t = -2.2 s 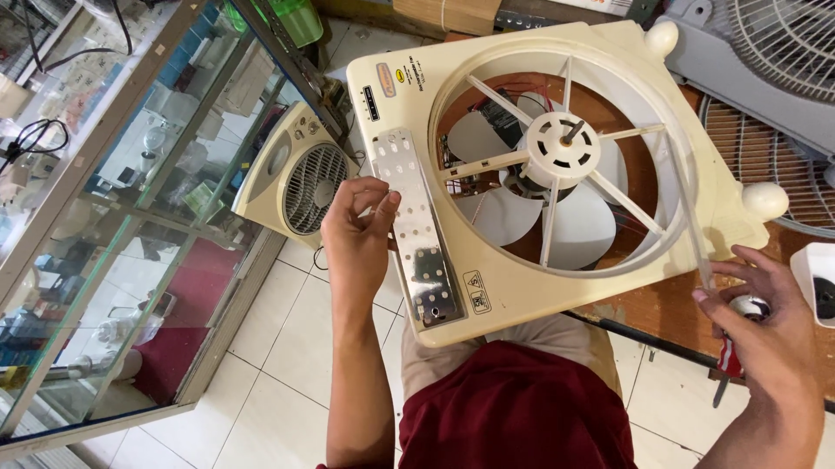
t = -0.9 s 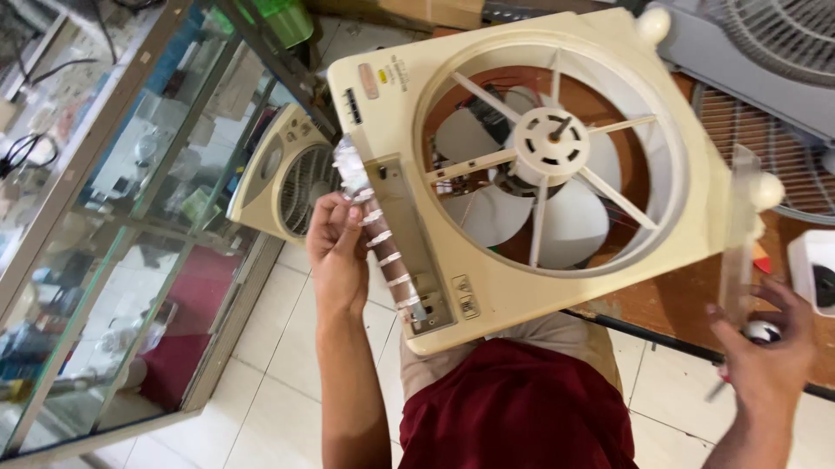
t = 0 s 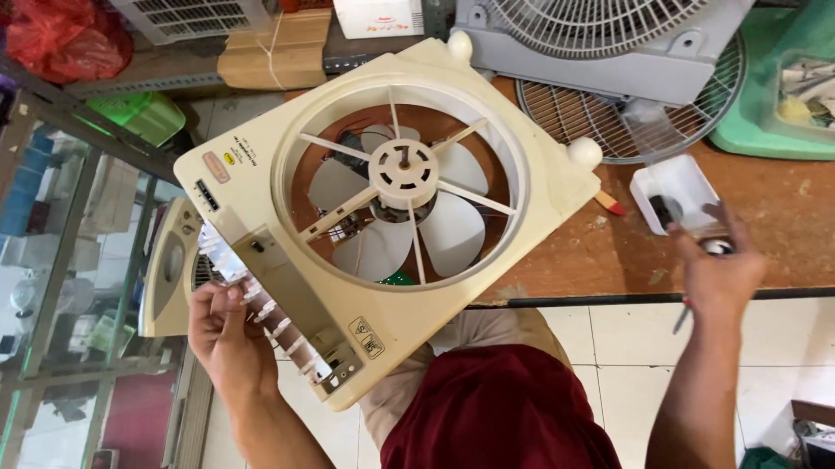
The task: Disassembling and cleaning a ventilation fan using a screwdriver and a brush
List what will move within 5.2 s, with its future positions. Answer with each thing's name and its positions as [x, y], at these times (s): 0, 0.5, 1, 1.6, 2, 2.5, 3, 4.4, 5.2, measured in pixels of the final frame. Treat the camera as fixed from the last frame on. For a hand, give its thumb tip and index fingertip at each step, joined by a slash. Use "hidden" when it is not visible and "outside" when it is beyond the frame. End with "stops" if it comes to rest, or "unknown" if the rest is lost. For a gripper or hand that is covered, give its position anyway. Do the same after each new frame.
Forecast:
LED circuit board with silver face and green back: [265, 306] [265, 304] [267, 306] [268, 311] [269, 312] [260, 307] [276, 300] [286, 301] [288, 305]
clear plastic cover strip: [661, 163] [641, 215] [601, 209] stops
red and white screwdriver: [702, 271] [659, 232] [655, 244] [348, 346] [359, 349] [363, 355] [362, 317] [582, 251] hidden
left hand: [238, 292]/[225, 290] [239, 290]/[224, 292] [240, 294]/[225, 297] [233, 295]/[232, 308] [231, 298]/[231, 309] [225, 299]/[227, 309] [232, 293]/[231, 304] [255, 292]/[249, 302] [255, 295]/[248, 299]
right hand: [673, 225]/[718, 202] [620, 230]/[670, 195] [617, 224]/[629, 208] [341, 351]/[347, 347] [344, 365]/[343, 361] [350, 366]/[358, 365] [334, 336]/[327, 324] [603, 257]/[623, 252] [622, 245]/[623, 225]

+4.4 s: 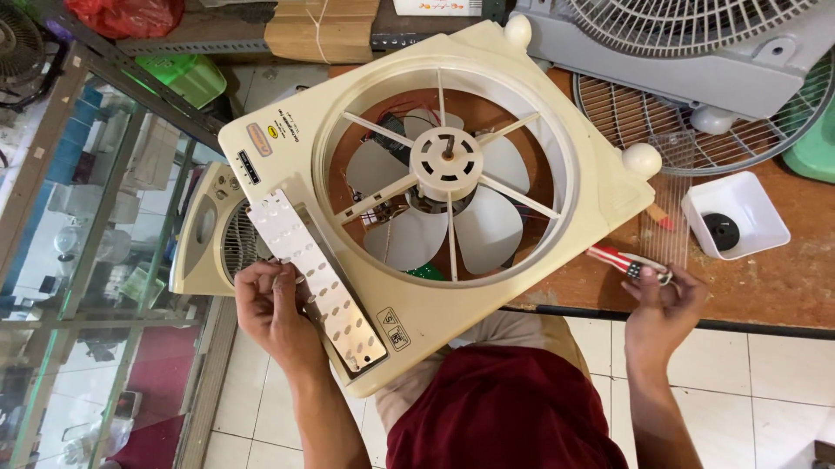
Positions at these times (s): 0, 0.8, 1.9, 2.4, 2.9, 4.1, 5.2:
LED circuit board with silver face and green back: [317, 281] [318, 285] [322, 286] [323, 280] [325, 279] [329, 266] [339, 268]
paintbrush with orange and red handle: [658, 215] [658, 215] [665, 221] [702, 211] [640, 146] [462, 239] [291, 159]
left hand: [287, 269]/[281, 278] [287, 272]/[280, 276] [291, 268]/[288, 272] [292, 268]/[290, 266] [295, 261]/[291, 263] [316, 272]/[286, 252] [325, 275]/[301, 285]
right hand: [645, 272]/[668, 269] [666, 262]/[671, 241] [666, 233]/[671, 219] [721, 217]/[699, 236] [730, 196]/[687, 168] [490, 235]/[485, 232] [308, 156]/[318, 149]

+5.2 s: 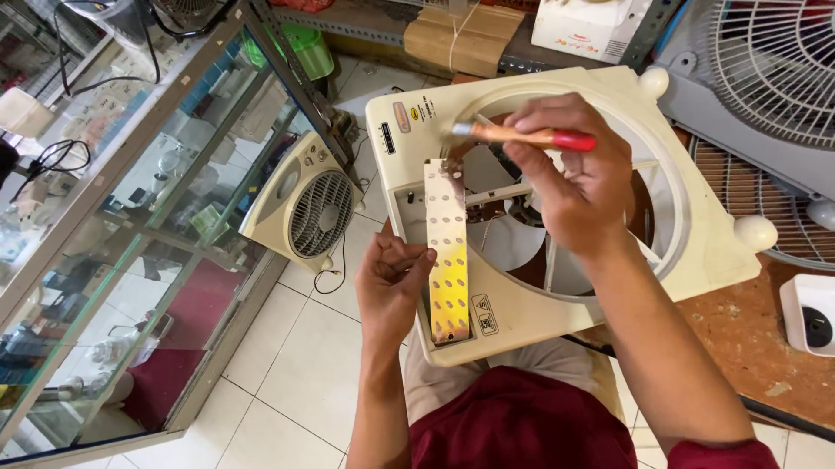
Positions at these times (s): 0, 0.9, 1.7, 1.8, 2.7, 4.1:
LED circuit board with silver face and green back: [447, 251] [432, 237] [419, 241] [414, 247] [364, 275] [371, 277]
paintbrush with orange and red handle: [515, 135] [521, 285] [559, 237] [559, 218] [454, 262] [444, 198]
left hand: [432, 253]/[410, 256] [415, 241]/[385, 267] [405, 241]/[378, 264] [405, 243]/[384, 254] [369, 269]/[371, 257] [374, 271]/[377, 245]
right hand: [505, 139]/[515, 136] [523, 298]/[527, 295] [562, 251]/[563, 239] [576, 229]/[575, 219] [448, 256]/[452, 268] [437, 198]/[437, 204]

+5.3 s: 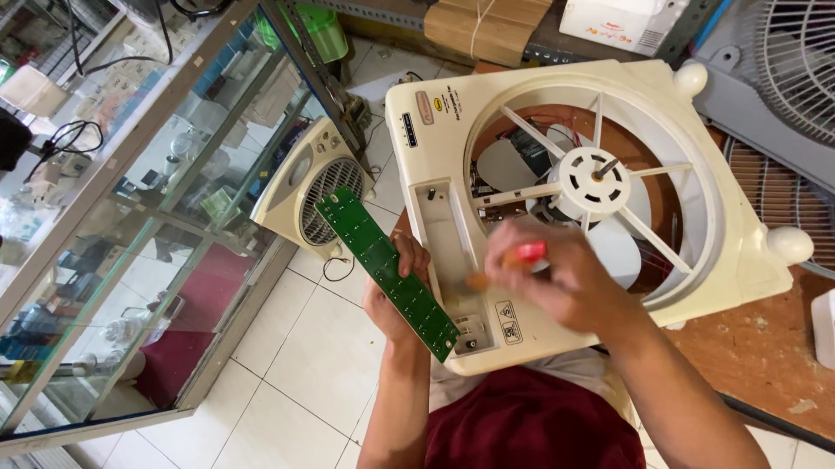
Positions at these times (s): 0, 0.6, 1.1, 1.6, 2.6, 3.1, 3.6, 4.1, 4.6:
LED circuit board with silver face and green back: [386, 274] [385, 274] [392, 277] [398, 279] [407, 278] [401, 277] [404, 269] [461, 256] [451, 265]
paintbrush with orange and red handle: [498, 270] [539, 305] [500, 295] [485, 214] [489, 210] [498, 263] [517, 319] [584, 253] [574, 256]
left hand: [390, 268]/[394, 257] [386, 268]/[389, 257] [390, 273]/[392, 263] [393, 280]/[395, 265] [403, 280]/[392, 253] [396, 277]/[386, 258] [400, 272]/[380, 257] [450, 258]/[441, 239] [445, 257]/[441, 233]
right hand: [493, 274]/[501, 287] [537, 309]/[534, 316] [496, 302]/[485, 299] [483, 223]/[477, 221] [494, 222]/[487, 224] [498, 264]/[489, 270] [515, 323]/[518, 330] [594, 244]/[586, 241] [591, 246]/[584, 243]

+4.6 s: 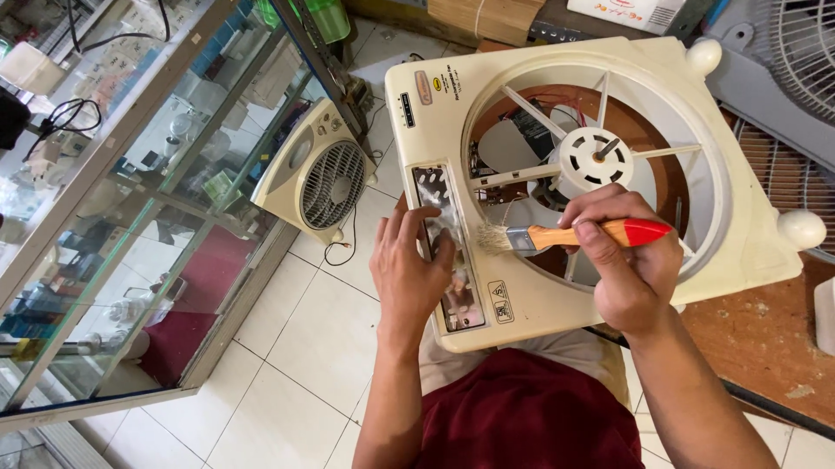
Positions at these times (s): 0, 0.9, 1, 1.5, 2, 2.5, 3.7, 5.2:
paintbrush with orange and red handle: [571, 237] [574, 240] [574, 241] [576, 241] [559, 255] [558, 253] [566, 252] [515, 306]
left hand: [442, 239]/[438, 215] [436, 229]/[409, 181] [446, 208]/[397, 168] [442, 197]/[406, 157] [425, 196]/[401, 165] [451, 200]/[407, 172] [454, 186]/[407, 163] [409, 205]/[401, 170]
right hand: [589, 227]/[582, 224] [596, 224]/[587, 224] [598, 224]/[589, 223] [604, 221]/[595, 221] [582, 237]/[575, 242] [577, 238]/[571, 243] [588, 236]/[581, 239] [527, 336]/[521, 326]

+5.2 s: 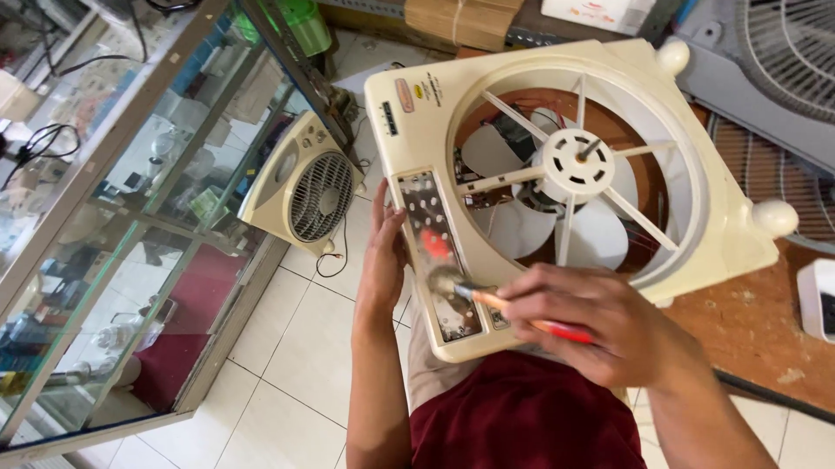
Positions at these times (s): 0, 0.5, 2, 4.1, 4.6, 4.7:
clear plastic cover strip: hidden [661, 410] [661, 410] [661, 410] [672, 427] [676, 431]
paintbrush with orange and red handle: [509, 307] outside [708, 270] hidden hidden hidden
left hand: [397, 212]/[388, 178] [401, 224]/[415, 194] [371, 268]/[388, 268] [808, 363]/[817, 362] unknown
right hand: [521, 338]/[514, 329] outside outside [642, 419]/[648, 415] [643, 408]/[664, 427] [644, 409]/[668, 421]

